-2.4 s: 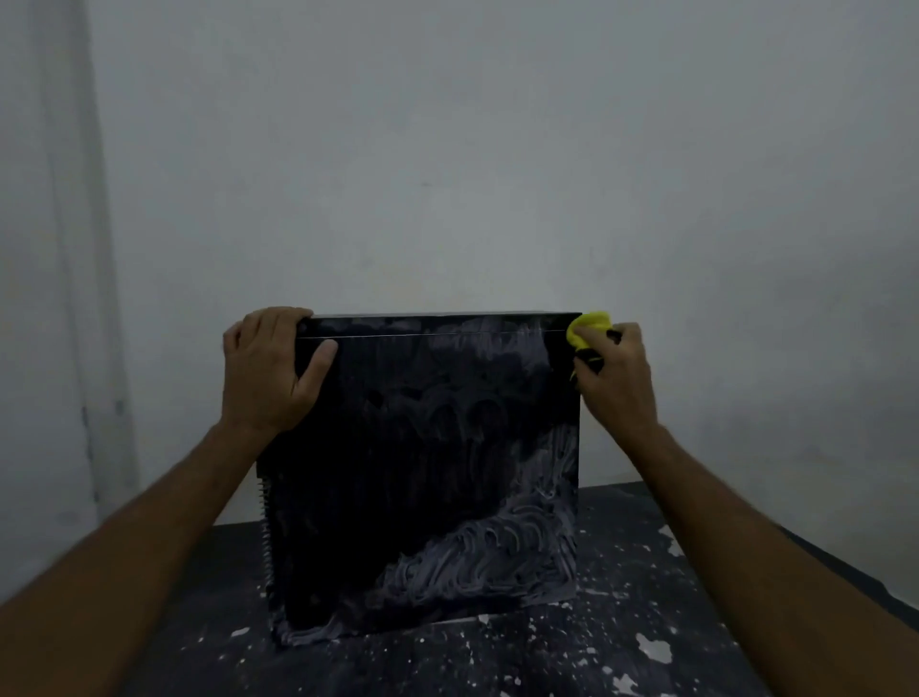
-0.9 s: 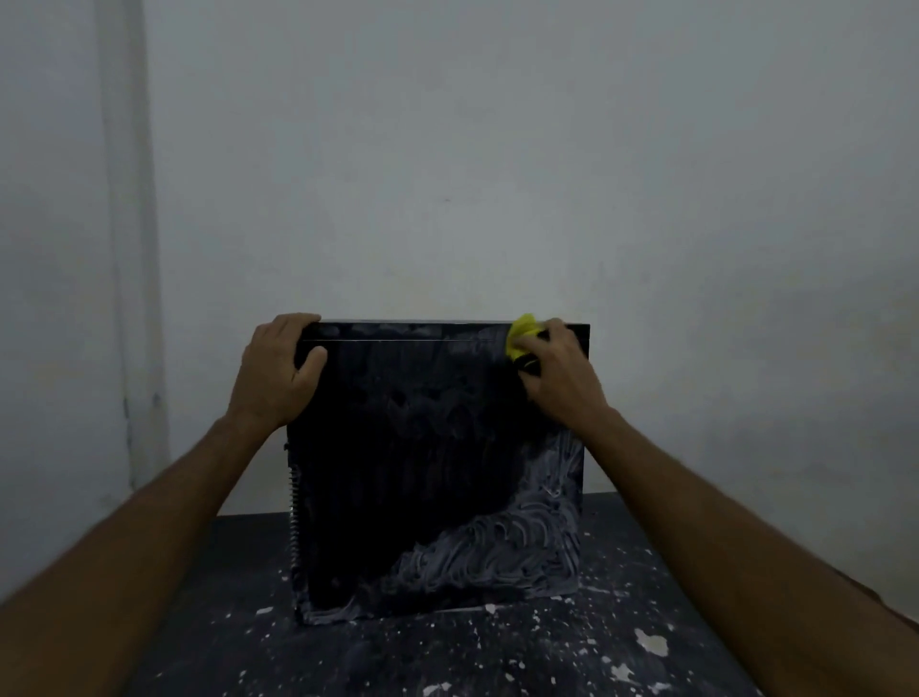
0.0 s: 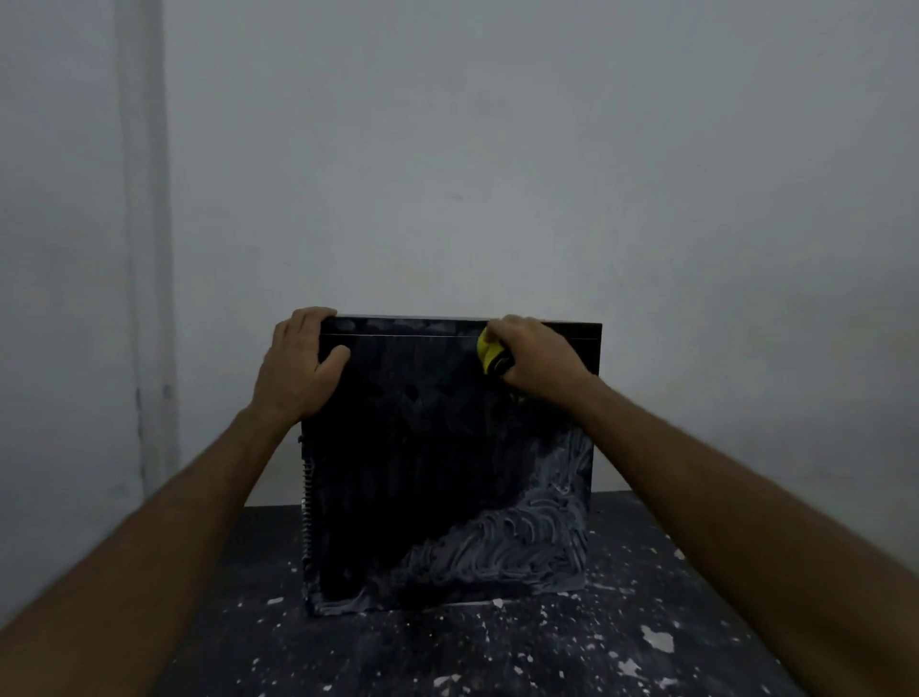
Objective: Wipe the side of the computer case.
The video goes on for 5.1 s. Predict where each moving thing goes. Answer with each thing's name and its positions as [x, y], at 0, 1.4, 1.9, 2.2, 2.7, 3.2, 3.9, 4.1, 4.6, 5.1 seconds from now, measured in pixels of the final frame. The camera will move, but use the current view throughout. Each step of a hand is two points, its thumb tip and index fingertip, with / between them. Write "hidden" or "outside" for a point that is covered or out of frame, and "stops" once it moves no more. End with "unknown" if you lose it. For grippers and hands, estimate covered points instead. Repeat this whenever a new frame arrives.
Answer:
yellow and black cloth: [494, 355] [446, 351] [422, 353] [420, 349] [395, 357] [374, 346] [351, 326] [342, 342] [314, 357] [357, 332]
left hand: [340, 346]/[334, 318] [326, 350]/[332, 315] [327, 349]/[332, 316] [318, 347]/[331, 315] [314, 344]/[330, 315] [315, 345]/[322, 304] [294, 334]/[313, 301] [281, 339]/[276, 292] [247, 332]/[269, 332] [354, 319]/[366, 323]
right hand: [505, 367]/[494, 341] [457, 360]/[444, 334] [437, 361]/[418, 334] [439, 359]/[416, 337] [416, 372]/[392, 349] [398, 362]/[372, 340] [369, 335]/[345, 314] [354, 345]/[329, 328] [326, 364]/[302, 350] [356, 360]/[355, 321]

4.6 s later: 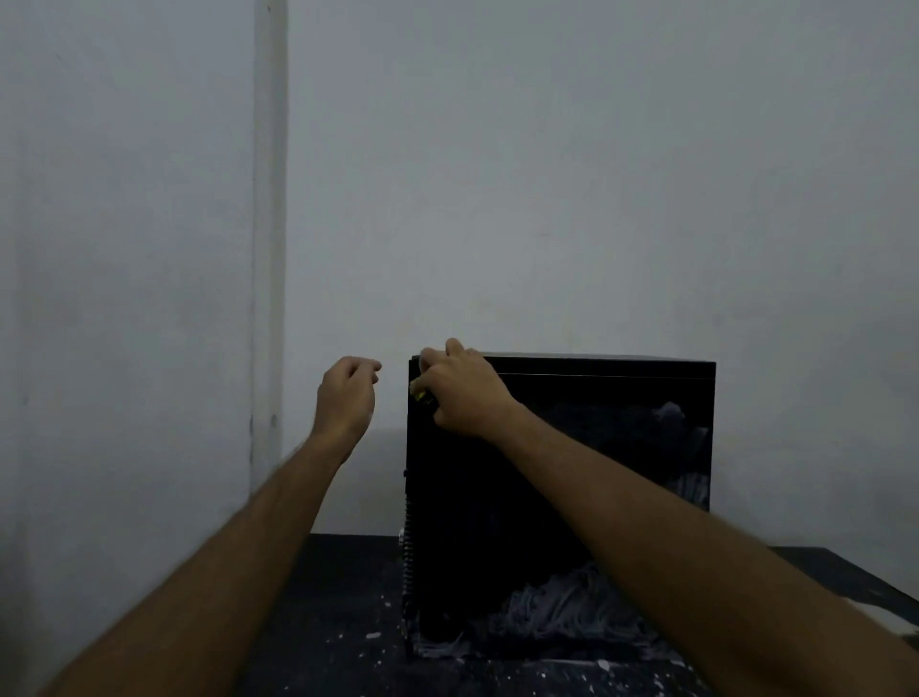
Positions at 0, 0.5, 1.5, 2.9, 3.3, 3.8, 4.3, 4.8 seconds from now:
yellow and black cloth: [422, 394] [468, 371] [425, 409] [477, 398] [513, 434] [524, 405] [541, 404] [577, 438]
left hand: [363, 370]/[382, 369] [464, 358]/[473, 362] [429, 421]/[416, 405] [482, 406]/[470, 396] [520, 439]/[506, 426] [527, 413]/[511, 405] [545, 408]/[533, 397] [582, 439]/[571, 427]
right hand: [434, 401]/[411, 387] [470, 399]/[467, 360] [689, 405]/[697, 362] [689, 412]/[698, 361] [687, 412]/[698, 361] [689, 411]/[698, 360] stops

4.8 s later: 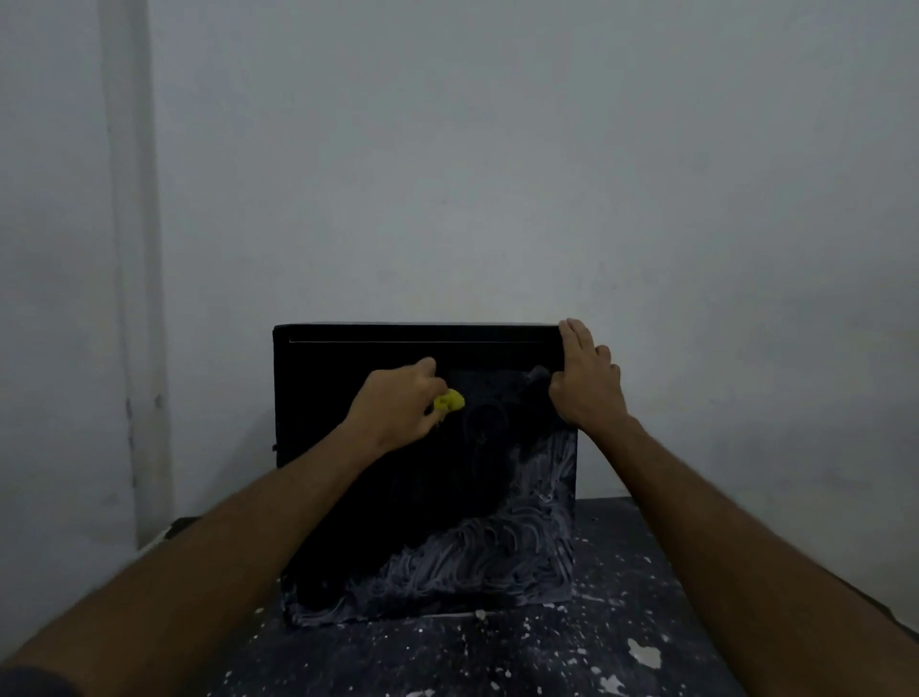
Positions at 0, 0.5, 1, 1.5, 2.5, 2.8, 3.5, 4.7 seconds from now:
yellow and black cloth: [445, 404] [460, 370] [485, 376] [506, 357] [518, 395] [544, 377] [569, 416] [525, 424]
left hand: [449, 404]/[442, 394] [462, 374]/[458, 364] [488, 380]/[481, 370] [514, 392]/[501, 366] [384, 364]/[374, 327] stops
right hand: [560, 376]/[567, 326] [562, 374]/[567, 325] [562, 374]/[565, 324] [493, 351]/[502, 360] [513, 391]/[524, 382] [540, 377]/[556, 368] [561, 404]/[573, 397] [520, 420]/[528, 407]

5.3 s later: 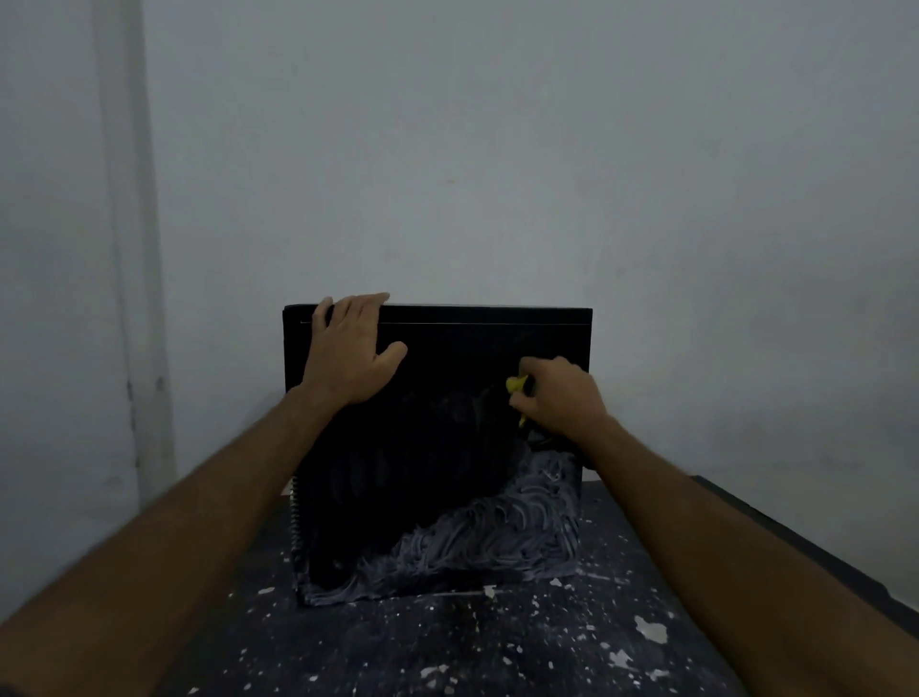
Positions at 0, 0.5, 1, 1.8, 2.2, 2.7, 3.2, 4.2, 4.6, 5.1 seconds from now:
yellow and black cloth: [520, 394] [483, 397] [451, 394] [398, 379] [369, 418] [323, 415] [287, 406] [319, 435] [332, 390] [358, 439]
left hand: [396, 342]/[385, 300] [312, 335]/[311, 303] [314, 344]/[311, 305] [282, 346]/[310, 305] [277, 349]/[309, 301] [261, 382]/[274, 386] [284, 385]/[288, 427] [307, 450]/[306, 428] [324, 403]/[323, 385] [345, 445]/[352, 423]
right hand: [514, 390]/[524, 381] [477, 398]/[489, 384] [443, 390]/[455, 380] [392, 380]/[408, 371] [361, 415]/[368, 398] [320, 413]/[325, 388] [276, 422]/[276, 395] [522, 344]/[531, 310] [520, 348]/[529, 313] [519, 352]/[528, 312]

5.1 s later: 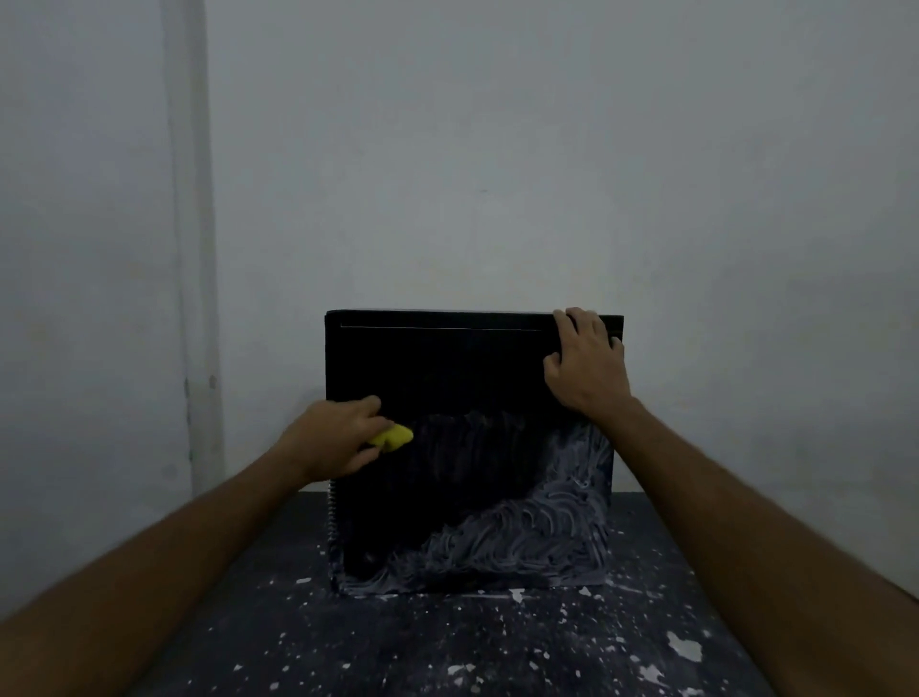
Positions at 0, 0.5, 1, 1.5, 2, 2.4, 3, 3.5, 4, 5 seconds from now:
yellow and black cloth: [392, 438] [425, 431] [444, 418] [485, 397] [517, 414] [471, 419] [504, 433] [531, 428] [563, 431] [622, 454]
left hand: [380, 444]/[386, 423] [414, 441]/[424, 421] [436, 434]/[441, 410] [487, 403]/[477, 400] [392, 341]/[398, 324] [375, 352]/[375, 310] [377, 355]/[376, 311] stops
right hand: [550, 358]/[559, 319] [550, 359]/[560, 317] [556, 357]/[560, 313] [473, 393]/[486, 409] [505, 400]/[520, 392] [470, 420]/[471, 406] [496, 427]/[501, 414] [525, 423]/[528, 411] [558, 426]/[560, 411] [617, 442]/[622, 430]

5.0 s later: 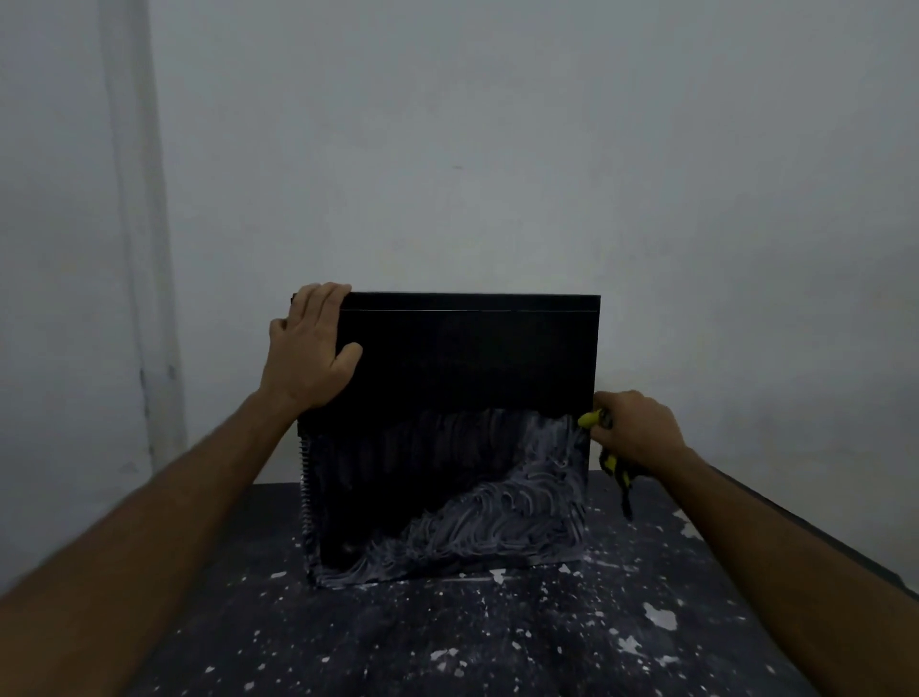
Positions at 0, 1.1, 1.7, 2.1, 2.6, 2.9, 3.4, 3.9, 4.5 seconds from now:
yellow and black cloth: [600, 434] [567, 442] [562, 444] [539, 441] [523, 443] [513, 444] [487, 451] [458, 453] [426, 426]
right hand: [595, 423]/[600, 410] [562, 438]/[580, 436] [557, 437]/[575, 437] [535, 437]/[546, 429] [519, 434]/[532, 428] [506, 436]/[518, 428] [477, 443]/[492, 434] [449, 444]/[462, 434] [422, 422]/[437, 419]

